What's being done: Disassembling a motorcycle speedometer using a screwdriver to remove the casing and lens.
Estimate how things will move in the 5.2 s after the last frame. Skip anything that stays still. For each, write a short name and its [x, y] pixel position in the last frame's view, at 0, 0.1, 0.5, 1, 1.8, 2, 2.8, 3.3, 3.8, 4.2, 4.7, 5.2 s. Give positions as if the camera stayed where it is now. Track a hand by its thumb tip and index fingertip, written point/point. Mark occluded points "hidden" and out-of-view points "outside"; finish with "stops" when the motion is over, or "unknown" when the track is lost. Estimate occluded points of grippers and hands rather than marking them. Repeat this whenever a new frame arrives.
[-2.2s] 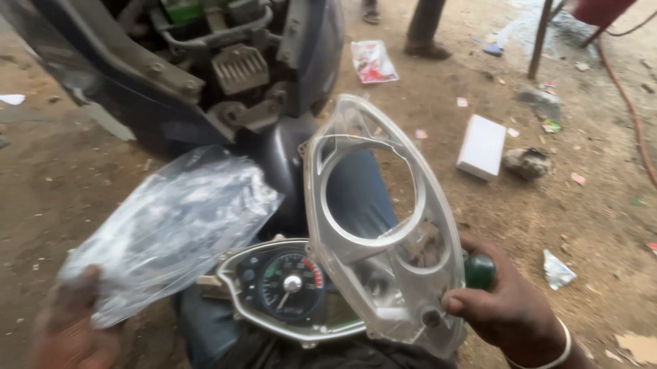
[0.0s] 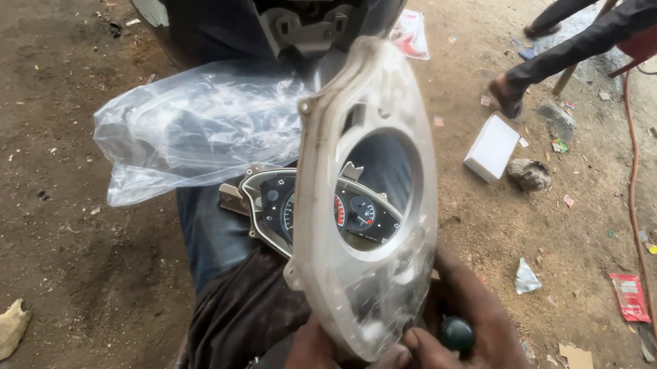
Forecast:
clear speedometer cover with silver bezel: [364, 200] [364, 197] [367, 194] [372, 186] [363, 202] [363, 197] [368, 192] [372, 187] [401, 194] [405, 198] [402, 201] [396, 199]
green-handled screwdriver: [456, 333] [462, 333] [455, 330] [448, 320] [454, 331] [463, 364] outside outside outside hidden hidden hidden
right hand: [412, 320]/[426, 235] [417, 329]/[427, 237] [410, 326]/[424, 242] [413, 317]/[424, 228] [404, 335]/[441, 232] [408, 333]/[437, 278] [399, 352]/[413, 349] [403, 362]/[409, 325] [408, 357]/[428, 331] [407, 365]/[429, 350] outside/[413, 348] outside/[420, 350]

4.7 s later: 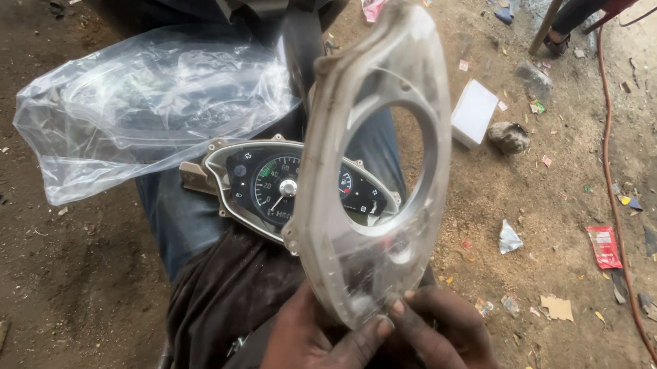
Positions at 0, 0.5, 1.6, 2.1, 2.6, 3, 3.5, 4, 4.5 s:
clear speedometer cover with silver bezel: [372, 169] [364, 168] [389, 170] [381, 161] [373, 167] [402, 167] [388, 169] stops
left hand: [386, 323]/[363, 252] [383, 322]/[360, 252] [389, 324]/[368, 263] [391, 320]/[371, 257] [387, 318]/[367, 259] [400, 335]/[372, 266] [395, 328]/[369, 263] [393, 320]/[368, 263] [389, 315]/[372, 259]
right hand: [387, 339]/[389, 313] [377, 339]/[396, 315] [393, 317]/[407, 305] [387, 299]/[409, 289] [396, 321]/[404, 304] [423, 334]/[431, 325] [406, 333]/[418, 303] [396, 330]/[407, 307] [399, 298]/[410, 291]

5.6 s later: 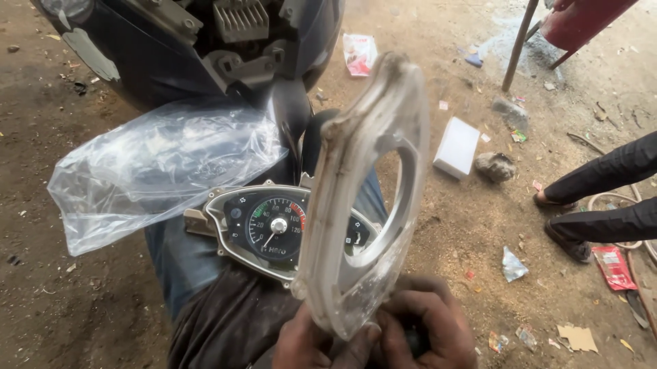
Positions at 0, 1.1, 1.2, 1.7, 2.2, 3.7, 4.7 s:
clear speedometer cover with silver bezel: [365, 200] [377, 204] [377, 209] [363, 218] [362, 213] [387, 234] [396, 226]
left hand: [373, 328]/[360, 277] [371, 327]/[359, 279] [371, 331]/[359, 280] [365, 330]/[354, 285] [365, 330]/[354, 283] [364, 349]/[365, 291] [309, 270]/[367, 290]
right hand: [384, 313]/[390, 306] [384, 315]/[387, 303] [381, 320]/[383, 301] [374, 342]/[379, 316] [369, 337]/[374, 317] [381, 323]/[388, 277] [371, 336]/[388, 261]

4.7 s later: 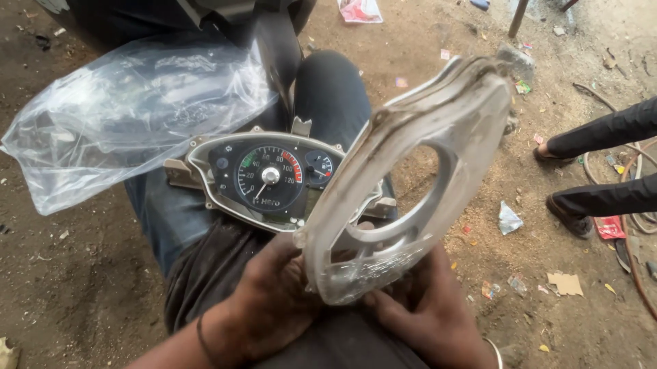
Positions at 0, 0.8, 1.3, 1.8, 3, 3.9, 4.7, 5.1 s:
clear speedometer cover with silver bezel: [400, 184] [403, 176] [383, 198] [332, 205] [333, 187] [328, 190] [320, 189] [323, 196]
green-handled screwdriver: hidden hidden hidden hidden [456, 283] [455, 277] [446, 274] [443, 276]
left hand: [303, 233]/[367, 254] [294, 223]/[373, 243] [314, 252]/[366, 255] [308, 312]/[349, 237] [273, 276]/[333, 252] [264, 275]/[343, 253] [270, 258]/[341, 247] [276, 273]/[340, 256]
right hand: [371, 300]/[390, 223] [379, 291]/[405, 228] [383, 306]/[389, 233] [373, 320]/[379, 230] [377, 306]/[385, 287] [365, 305]/[372, 292] [362, 291]/[374, 293] [365, 318]/[372, 297]

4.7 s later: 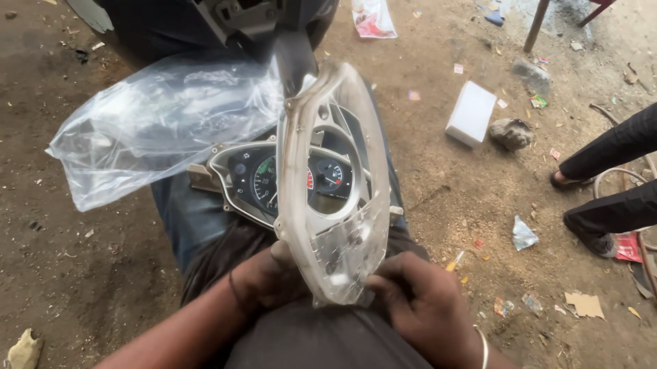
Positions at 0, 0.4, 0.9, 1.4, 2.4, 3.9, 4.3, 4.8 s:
clear speedometer cover with silver bezel: [333, 187] [334, 193] [337, 185] [343, 190] [342, 187] [352, 198] [351, 196] [336, 191]
green-handled screwdriver: [450, 269] [447, 270] [438, 261] [449, 265] hidden [467, 269] [455, 279] [465, 253]
left hand: [285, 246]/[351, 241] [290, 260]/[349, 251] [289, 256]/[353, 247] [299, 257]/[355, 243] [304, 250]/[358, 244] [308, 254]/[360, 253] [307, 258]/[361, 249] [299, 281]/[324, 267]
right hand: [369, 283]/[381, 286] [372, 307]/[379, 287] [375, 288]/[376, 275] [380, 294]/[382, 281] [385, 297]/[388, 287] [404, 319]/[385, 293] [403, 330]/[379, 287] [403, 315]/[390, 284]

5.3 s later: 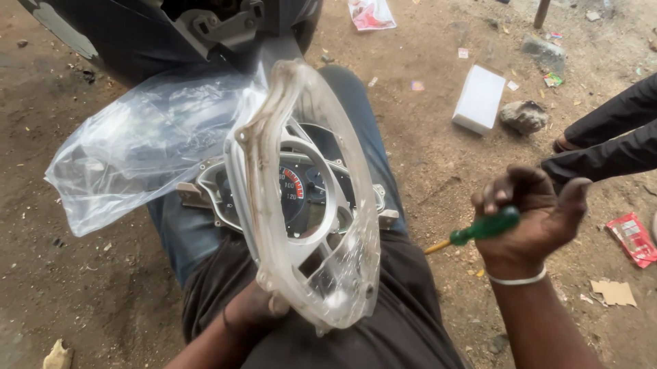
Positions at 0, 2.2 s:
clear speedometer cover with silver bezel: [304, 197] [325, 202]
left hand: [279, 310]/[297, 293] [312, 341]/[347, 259]

